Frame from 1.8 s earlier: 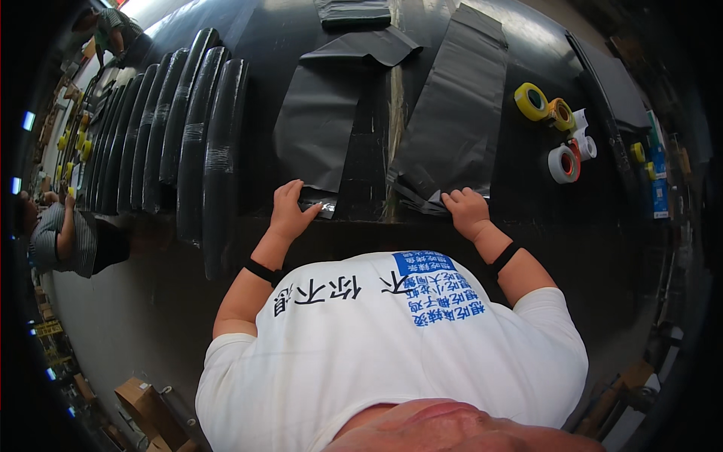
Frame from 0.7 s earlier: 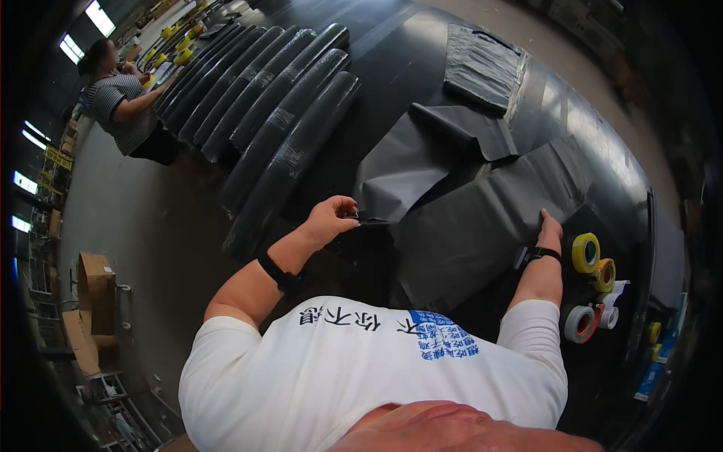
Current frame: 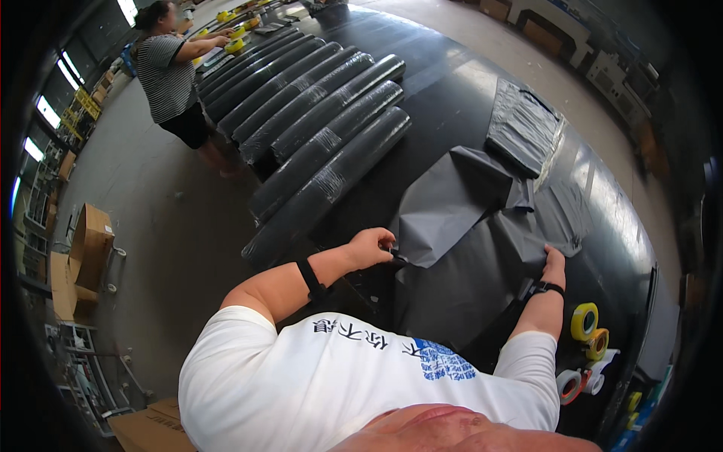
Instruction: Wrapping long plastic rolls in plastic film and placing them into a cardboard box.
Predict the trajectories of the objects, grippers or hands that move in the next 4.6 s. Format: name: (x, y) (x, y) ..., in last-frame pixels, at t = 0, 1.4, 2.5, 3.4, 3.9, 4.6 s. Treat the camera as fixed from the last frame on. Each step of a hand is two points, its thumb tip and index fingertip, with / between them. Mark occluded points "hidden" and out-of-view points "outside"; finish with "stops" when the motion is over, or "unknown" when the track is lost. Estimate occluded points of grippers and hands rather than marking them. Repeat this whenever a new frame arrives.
gray plastic bag: (452, 198) (471, 242) (415, 198) (427, 191) (477, 175) (454, 221)
stack of gray plastic bags: (480, 271) (542, 211) (468, 229) (400, 286) stops
left hand: (390, 258)/(393, 242) (392, 298)/(382, 260) (395, 278)/(395, 242) (465, 145)/(470, 155) (476, 147)/(453, 140) (462, 205)/(462, 227)
right hand: (544, 242)/(543, 248) (556, 213)/(537, 217) (483, 191)/(491, 179) (408, 259)/(417, 246) (452, 228)/(437, 215) (448, 259)/(438, 255)

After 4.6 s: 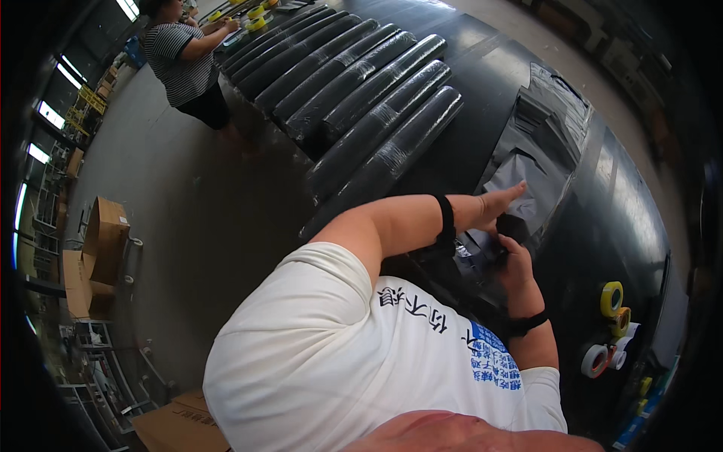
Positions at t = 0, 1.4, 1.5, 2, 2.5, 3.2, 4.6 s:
gray plastic bag: (511, 198) (526, 204) (527, 198) (526, 189) (515, 207) (529, 209) (497, 221)
film-wrapped black roll: (390, 155) (566, 258) (564, 268) (499, 310) (483, 338) (482, 330) (486, 241)
left hand: (523, 183)/(515, 204) (518, 249)/(537, 232) (511, 248)/(527, 234) (493, 245)/(498, 236) (480, 256)/(482, 249) (495, 234)/(483, 224) (442, 308)/(456, 299)
right hand: (505, 234)/(494, 230) (552, 285)/(554, 248) (548, 303)/(556, 264) (447, 388)/(468, 366) (435, 403)/(452, 389) (447, 407)/(452, 384) (445, 319)/(461, 298)

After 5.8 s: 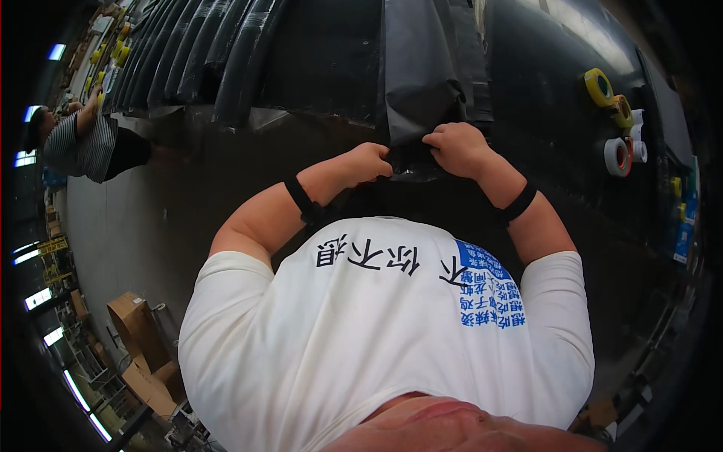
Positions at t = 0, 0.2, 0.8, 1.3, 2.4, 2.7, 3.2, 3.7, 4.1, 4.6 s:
gray plastic bag: (418, 62) (418, 68) (420, 68) (421, 70) (427, 47) (418, 41) (425, 25) (423, 7) (448, 2) (540, 69)
film-wrapped black roll: (418, 73) (418, 73) (420, 74) (420, 74) (420, 74) (417, 34) (424, 23) (417, 5) outside (542, 65)
left hand: (391, 172)/(391, 169) (400, 178)/(400, 177) (382, 148)/(408, 119) (394, 182)/(387, 183) (393, 131)/(417, 128) (387, 131)/(406, 121) (394, 76)/(387, 91) (415, 83)/(416, 71) (443, 74)/(448, 66) (483, 111)/(491, 78)
right hand: (432, 151)/(419, 137) (405, 170)/(401, 156) (405, 211)/(411, 201) (397, 170)/(398, 160) (469, 146)/(457, 126) (466, 130)/(450, 117) (463, 73)/(465, 87) (438, 61)/(450, 61) (473, 70)/(475, 63) (544, 126)/(554, 122)

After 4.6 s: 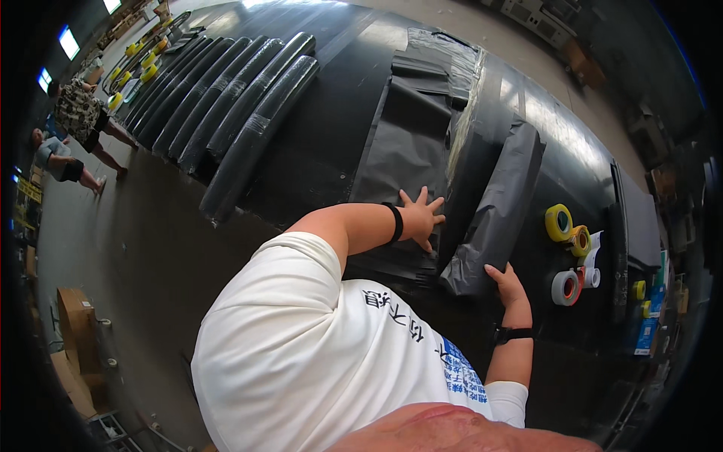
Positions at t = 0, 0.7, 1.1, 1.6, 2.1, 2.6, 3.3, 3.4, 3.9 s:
stack of gray plastic bags: (398, 181) (395, 159) (373, 154) (398, 178) stops
film-wrapped black roll: (258, 130) (258, 130) (258, 130) (254, 129) (266, 139) (308, 140) (305, 230) (307, 245) (306, 282)
gray plastic bag: (407, 153) (370, 141) (352, 142) (348, 150) (348, 150) (348, 150) (363, 139) stops
left hand: (432, 252)/(449, 219) (357, 241)/(389, 217) (335, 236)/(366, 216) (253, 176)/(253, 140) (270, 155)/(265, 147) (310, 145)/(322, 151) (285, 197)/(295, 191) (291, 192)/(296, 187) (317, 177)/(309, 182)
right hand: (489, 267)/(502, 260) (407, 147)/(439, 135) (386, 134)/(403, 105) (332, 216)/(340, 176) (305, 248)/(297, 238) (344, 161)/(328, 168) (296, 333)/(328, 307) (294, 349)/(328, 323) (306, 380)/(332, 359)

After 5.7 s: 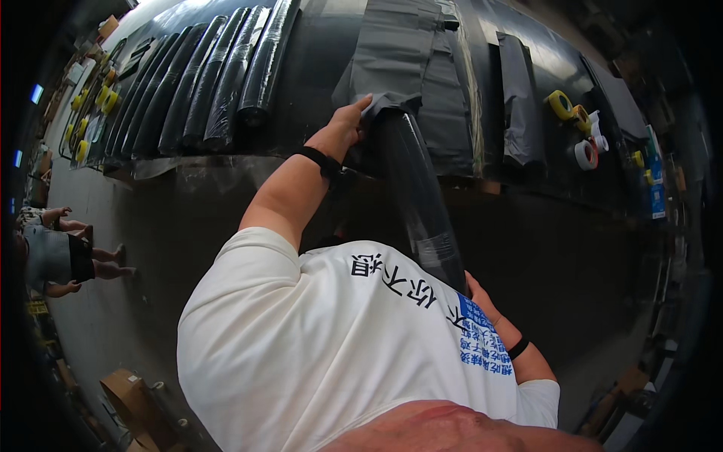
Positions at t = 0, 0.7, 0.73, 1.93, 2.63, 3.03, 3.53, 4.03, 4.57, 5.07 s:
film-wrapped black roll: (420, 198) (426, 188) (425, 182) (368, 138) (438, 204) (462, 192) hidden hidden hidden hidden
gray plastic bag: (393, 56) (393, 49) (386, 46) (388, 31) (459, 142) (480, 138) (494, 129) (491, 143) (491, 150) (492, 139)
left hand: (371, 95)/(367, 110) (394, 91)/(389, 107) (393, 83)/(388, 97) (375, 90)/(360, 105) (419, 217)/(407, 221) (431, 234)/(423, 230) (471, 216)/(451, 210) (451, 233)/(448, 234) (450, 240)/(448, 233) (463, 204)/(482, 211)
right hand: (445, 301)/(450, 270) (437, 286)/(450, 250) (434, 282)/(449, 244) (398, 97)/(403, 101) (458, 240)/(463, 241) (459, 271)/(478, 221) (494, 205)/(496, 171) (467, 223)/(462, 209) (462, 232)/(465, 226) (495, 302)/(495, 298)

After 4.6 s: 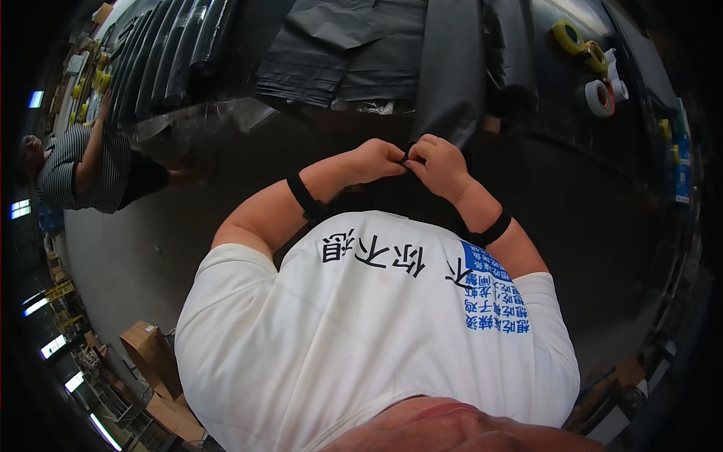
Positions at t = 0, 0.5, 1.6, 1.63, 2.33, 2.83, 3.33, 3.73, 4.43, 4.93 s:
gray plastic bag: (511, 47) (511, 47) (511, 47) (511, 47) (511, 47) (510, 18) (518, 33) (514, 23) stops
gray plastic bag: (450, 68) (453, 57) (441, 31) (444, 29) (453, 17) (461, 21) (478, 22) (472, 17) stops
left hand: (399, 173)/(401, 165) (415, 132)/(442, 141) (412, 87)/(414, 96) (414, 90)/(415, 97) (480, 88)/(433, 64) (487, 95)/(443, 57) (484, 90)/(462, 58) (254, 63)/(224, 57) (240, 59)/(233, 39) (237, 61)/(231, 41)
right hand: (412, 165)/(416, 158) (471, 253)/(473, 249) (481, 92)/(478, 110) (478, 93)/(474, 110) (482, 98)/(476, 106) (502, 79)/(533, 77) (532, 95)/(558, 92) (468, 114)/(473, 103) (378, 44)/(400, 27) (376, 34)/(385, 24)

